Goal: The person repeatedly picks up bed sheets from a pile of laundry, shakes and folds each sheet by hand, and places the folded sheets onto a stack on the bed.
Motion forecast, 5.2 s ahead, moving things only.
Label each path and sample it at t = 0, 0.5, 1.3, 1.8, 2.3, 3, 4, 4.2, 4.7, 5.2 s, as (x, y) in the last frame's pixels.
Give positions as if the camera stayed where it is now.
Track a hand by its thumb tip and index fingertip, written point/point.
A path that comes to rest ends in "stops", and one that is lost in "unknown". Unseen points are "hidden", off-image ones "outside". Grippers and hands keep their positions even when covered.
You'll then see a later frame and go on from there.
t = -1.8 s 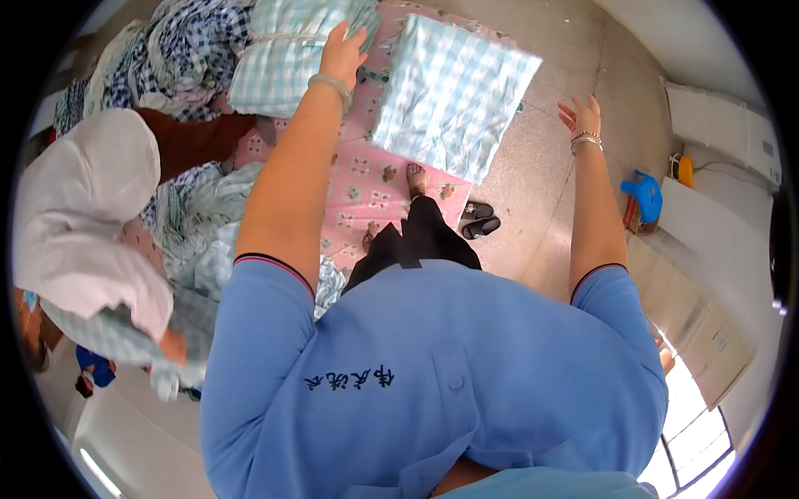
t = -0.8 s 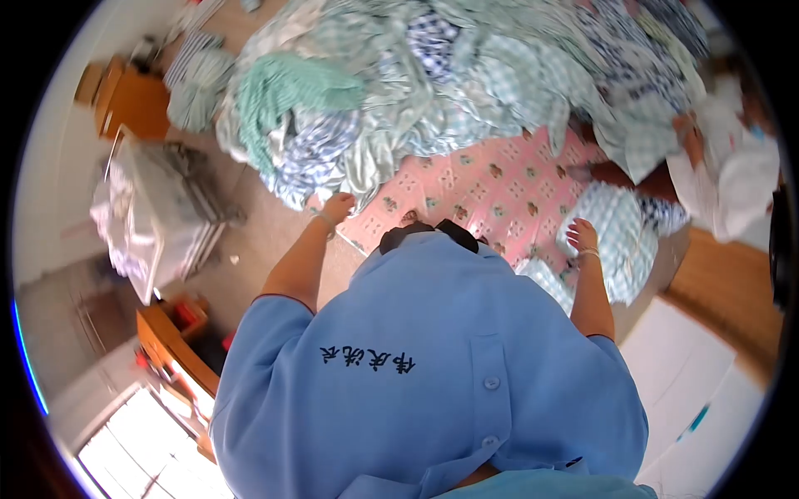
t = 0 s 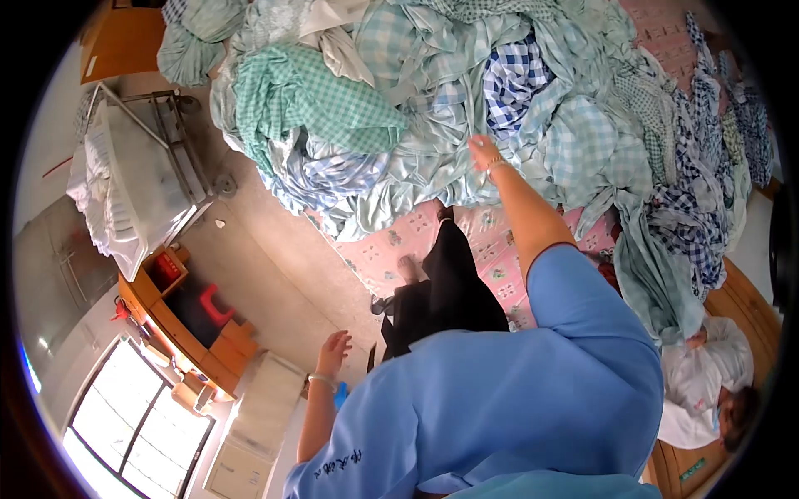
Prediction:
pale teal and white checked bed sheet: (402, 50) (401, 42) (334, 82) outside (445, 465) (479, 458) (434, 436) (427, 458) outside outside
left hand: (346, 338)/(348, 336) (348, 338)/(351, 336) (307, 337)/(312, 331) (269, 309)/(288, 271) (393, 317)/(412, 297) (475, 450)/(477, 434) (442, 416)/(443, 404) (422, 409)/(427, 397) (490, 424)/(502, 415) (390, 480)/(392, 469)
right hand: (466, 140)/(473, 138) (441, 61)/(438, 69) (388, 135)/(394, 122) (345, 471)/(339, 445) (486, 482)/(495, 467) (494, 401)/(495, 385) (464, 394)/(478, 378) (469, 417)/(476, 414) outside (513, 466)/(512, 463)

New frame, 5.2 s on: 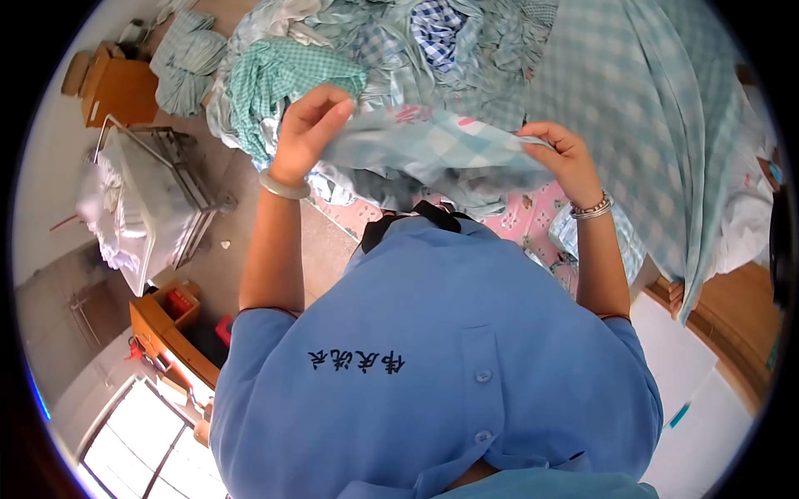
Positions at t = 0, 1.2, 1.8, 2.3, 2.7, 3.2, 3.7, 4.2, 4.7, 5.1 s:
pale teal and white checked bed sheet: (431, 152) (454, 141) (456, 111) (428, 130) (458, 123) (473, 148) (452, 156) (440, 160) (479, 169) (432, 168)
left hand: (345, 104)/(350, 109) (461, 112)/(461, 116) (393, 144)/(416, 163) (393, 65)/(423, 71) (452, 81)/(467, 84) (455, 144)/(466, 132) (430, 133)/(437, 126) (345, 154)/(353, 153) (302, 167)/(308, 161) (228, 131)/(227, 128)
right hand: (532, 146)/(524, 139) (449, 144)/(455, 129) (530, 43)/(498, 36) (470, 129)/(467, 117) (493, 114)/(491, 105) (495, 122)/(492, 119) (488, 154)/(505, 161) (560, 206)/(581, 220) (722, 263)/(730, 248) (615, 178)/(617, 174)

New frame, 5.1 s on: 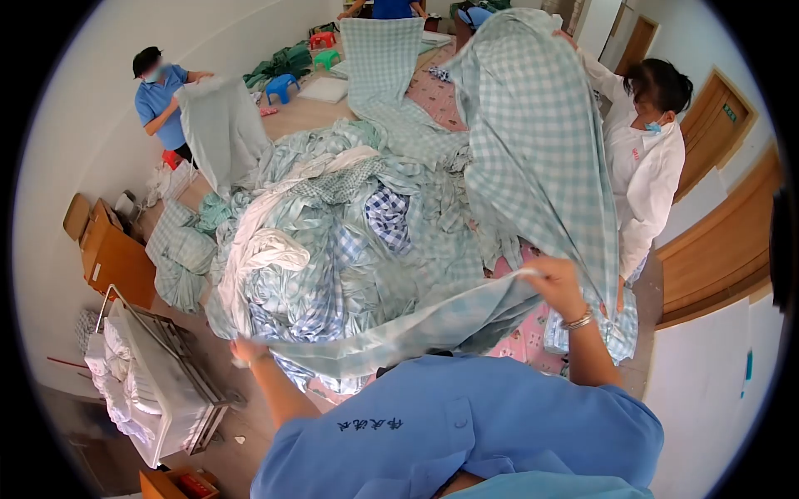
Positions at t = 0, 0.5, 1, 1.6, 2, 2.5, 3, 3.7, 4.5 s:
pale teal and white checked bed sheet: (418, 331) (437, 290) (450, 297) (376, 345) (451, 319) (428, 322) (382, 350) (463, 319) (414, 319)
left hand: (250, 329)/(248, 326) (455, 313)/(451, 311) (458, 296)/(460, 291) (320, 284)/(320, 278) (444, 329)/(435, 332) (389, 315)/(381, 318) (293, 308)/(298, 307) (446, 325)/(445, 326) (313, 275)/(322, 264)
right hand: (523, 277)/(524, 274) (472, 309)/(471, 303) (475, 320)/(472, 315) (463, 303)/(454, 299) (466, 333)/(468, 324) (508, 312)/(508, 306) (476, 311)/(472, 306) (479, 332)/(481, 322) (526, 341)/(526, 329)

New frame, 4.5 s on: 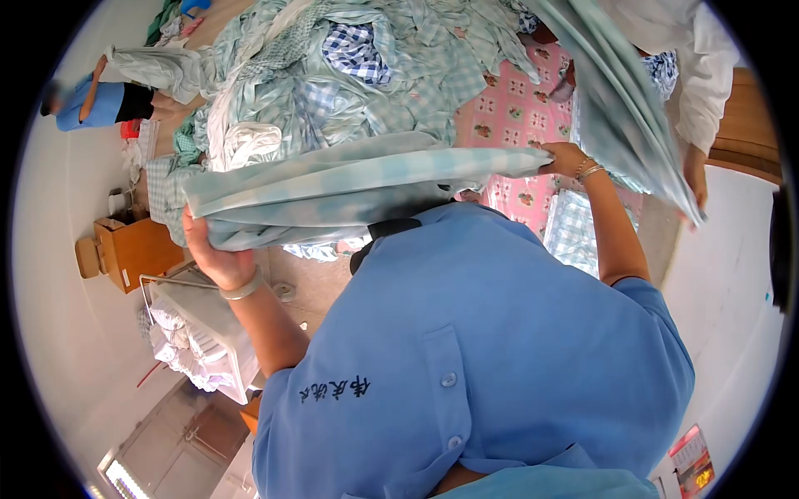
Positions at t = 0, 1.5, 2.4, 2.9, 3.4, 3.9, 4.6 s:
pale teal and white checked bed sheet: (362, 187) (370, 192) (381, 186) (357, 189) (326, 205) (324, 214) (268, 199)
left hand: (194, 219)/(201, 196) (216, 226)/(221, 213) (360, 175)/(371, 152) (328, 184)/(324, 172) (315, 226)/(311, 227) (356, 240)/(353, 235) (208, 233)/(198, 223)
right hand: (541, 174)/(539, 156) (542, 121)/(531, 115) (382, 153)/(366, 137) (350, 166)/(348, 160) (303, 172)/(305, 167) (262, 221)/(262, 215) unknown

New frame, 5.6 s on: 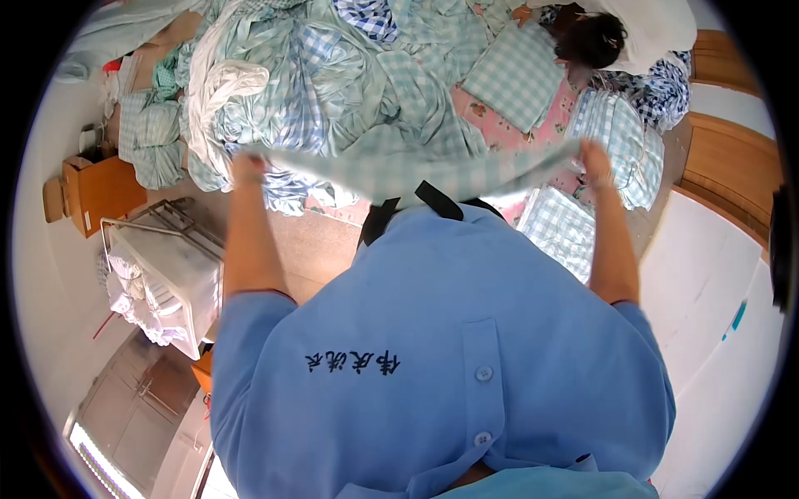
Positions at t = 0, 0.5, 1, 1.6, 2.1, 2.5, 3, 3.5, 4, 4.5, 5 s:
pale teal and white checked bed sheet: (418, 150) (682, 169) (423, 229) (376, 228) (355, 260) (342, 274) (346, 290) (388, 311) (398, 285) (372, 233) (471, 207)

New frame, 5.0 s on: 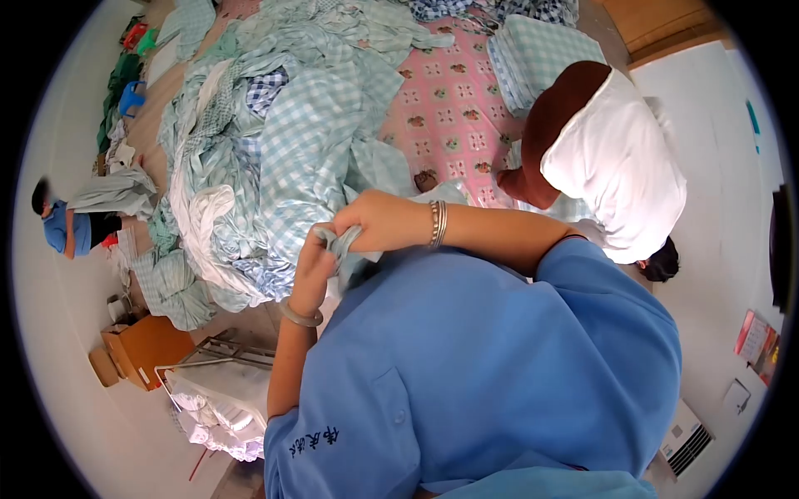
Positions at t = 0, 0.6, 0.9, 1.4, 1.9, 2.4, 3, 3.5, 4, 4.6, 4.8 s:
pale teal and white checked bed sheet: (331, 156) (330, 183) (331, 189) (330, 188) (348, 207) (366, 216) (335, 216) (273, 237) (263, 250) (255, 281) (254, 287)
left hand: (332, 241)/(338, 235) (288, 253)/(284, 251) (199, 344)/(205, 334) (377, 241)/(383, 229) (380, 266)/(379, 261) (368, 279)/(368, 274) (246, 238)/(251, 230) (332, 253)/(337, 242) (336, 264)/(335, 253) (314, 284)/(316, 272) (311, 276)/(309, 263)
right hand: (353, 245)/(345, 240) (392, 204)/(386, 197) (400, 169)/(399, 165) (382, 273)/(363, 265) (483, 211)/(472, 202) (494, 173)/(492, 172) (452, 114)/(438, 108) (348, 260)/(339, 257) (332, 252)/(322, 243) (306, 273)/(299, 273) (293, 285)/(284, 286)

